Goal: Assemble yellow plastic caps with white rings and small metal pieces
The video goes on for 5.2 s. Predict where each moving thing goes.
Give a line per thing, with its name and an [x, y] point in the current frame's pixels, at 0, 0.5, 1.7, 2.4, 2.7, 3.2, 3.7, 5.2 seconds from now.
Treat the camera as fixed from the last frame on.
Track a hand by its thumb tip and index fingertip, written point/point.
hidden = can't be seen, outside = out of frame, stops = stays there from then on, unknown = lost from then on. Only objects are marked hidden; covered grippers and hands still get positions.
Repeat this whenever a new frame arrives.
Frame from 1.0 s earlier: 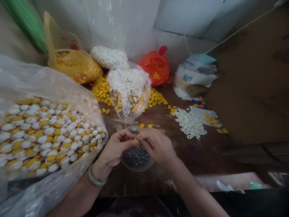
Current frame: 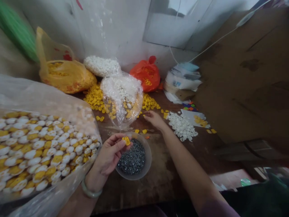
yellow plastic cap: [126, 140] [129, 144] [126, 142] [130, 147] [130, 147] [131, 144] [134, 150] [120, 137]
yellow plastic cap: hidden [136, 134] [126, 140] [130, 146] [130, 145] [131, 143] [134, 148] [120, 136]
white plastic ring: hidden hidden hidden hidden hidden hidden [139, 145] [122, 137]
left hand: [127, 141]/[125, 137] [130, 144]/[128, 140] [130, 145]/[126, 139] [128, 147]/[130, 142] [132, 148]/[130, 141] [132, 147]/[129, 141] [134, 151]/[134, 148] [123, 137]/[121, 135]
right hand: [143, 115]/[143, 114] [138, 136]/[136, 130] [131, 147]/[128, 147] [132, 147]/[127, 139] [141, 138]/[140, 127] [169, 125]/[166, 125] [141, 144]/[135, 143] [124, 111]/[125, 109]

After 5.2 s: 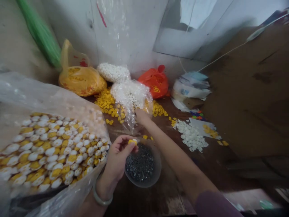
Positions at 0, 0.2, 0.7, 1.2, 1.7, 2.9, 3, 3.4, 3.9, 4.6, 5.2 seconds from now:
large clear bag of assembled yellow and white pieces: [50, 145] [50, 145] [50, 145] [50, 145] [50, 145] [50, 145] [52, 142] [58, 135] [27, 133] outside outside
white plastic ring: hidden [137, 122] [136, 143] hidden hidden hidden hidden hidden hidden hidden hidden
left hand: [136, 142]/[133, 140] [132, 138]/[128, 137] [138, 148]/[132, 142] [141, 148]/[132, 142] [140, 149]/[133, 143] outside unknown
right hand: [133, 116]/[134, 114] [137, 122]/[134, 120] [141, 144]/[133, 139] [141, 144]/[138, 140] [145, 149]/[136, 145] [78, 124]/[80, 115] [90, 122]/[98, 110] [97, 110]/[100, 116] [66, 73]/[68, 79] unknown

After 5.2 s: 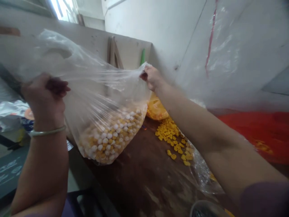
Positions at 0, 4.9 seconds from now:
large clear bag of assembled yellow and white pieces: [106, 115] [119, 147]
right hand: [145, 66]/[144, 69] [150, 134]/[145, 132]

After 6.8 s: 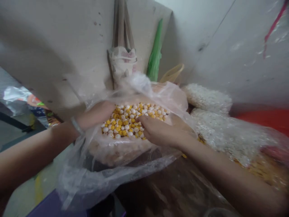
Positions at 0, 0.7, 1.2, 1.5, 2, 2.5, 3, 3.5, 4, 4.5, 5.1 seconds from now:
large clear bag of assembled yellow and white pieces: [129, 133] [177, 160] stops
yellow plastic cap: hidden hidden [145, 186] outside outside outside outside outside outside outside outside
yellow plastic cap: hidden hidden [145, 185] outside outside outside outside outside outside outside outside
white plastic ring: hidden [178, 150] [191, 188] outside outside outside outside outside outside outside outside
left hand: [114, 113]/[115, 116] [115, 108]/[115, 108] [146, 197]/[149, 179] outside outside outside outside outside outside outside outside
right hand: [146, 129]/[137, 125] [174, 150]/[164, 144] [184, 190]/[175, 173] outside outside outside outside outside outside outside outside

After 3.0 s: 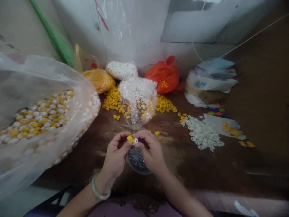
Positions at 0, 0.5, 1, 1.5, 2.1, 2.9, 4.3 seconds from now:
yellow plastic cap: [131, 139] [133, 148] [137, 142] [137, 142] [138, 143] [141, 143] [143, 150]
yellow plastic cap: [131, 139] [133, 147] [138, 141] [137, 141] [138, 143] [141, 142] [143, 150]
white plastic ring: [135, 141] [137, 146] [140, 138] [141, 143] [142, 145] [145, 145] [145, 152]
left hand: [133, 142]/[130, 135] [133, 148]/[134, 145] [136, 145]/[136, 141] [139, 143]/[134, 142] [143, 147]/[136, 144] [144, 146]/[137, 143] [136, 156]/[134, 151]
right hand: [135, 141]/[132, 138] [135, 146]/[133, 145] [143, 138]/[138, 137] [143, 142]/[139, 140] [145, 143]/[140, 142] [147, 144]/[142, 143] [146, 153]/[143, 153]

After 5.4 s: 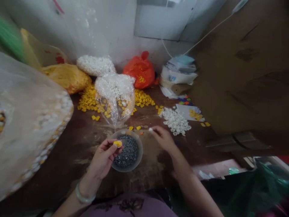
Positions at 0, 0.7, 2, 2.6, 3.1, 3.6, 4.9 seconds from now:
yellow plastic cap: [117, 143] [116, 144] hidden hidden [81, 136] stops
yellow plastic cap: [117, 143] [116, 143] hidden hidden [81, 135] stops
white plastic ring: [151, 130] [119, 144] hidden hidden [82, 133] stops
yellow plastic cap: hidden hidden hidden hidden [96, 127] [97, 144] [103, 141]
left hand: [119, 144]/[117, 142] [116, 146]/[114, 144] [93, 123]/[93, 121] [96, 121]/[98, 121] [101, 128]/[99, 124] [98, 149]/[104, 140] [106, 147]/[103, 140]
right hand: [150, 131]/[149, 131] [120, 143]/[117, 144] [123, 147]/[121, 151] [121, 148]/[120, 152] unknown

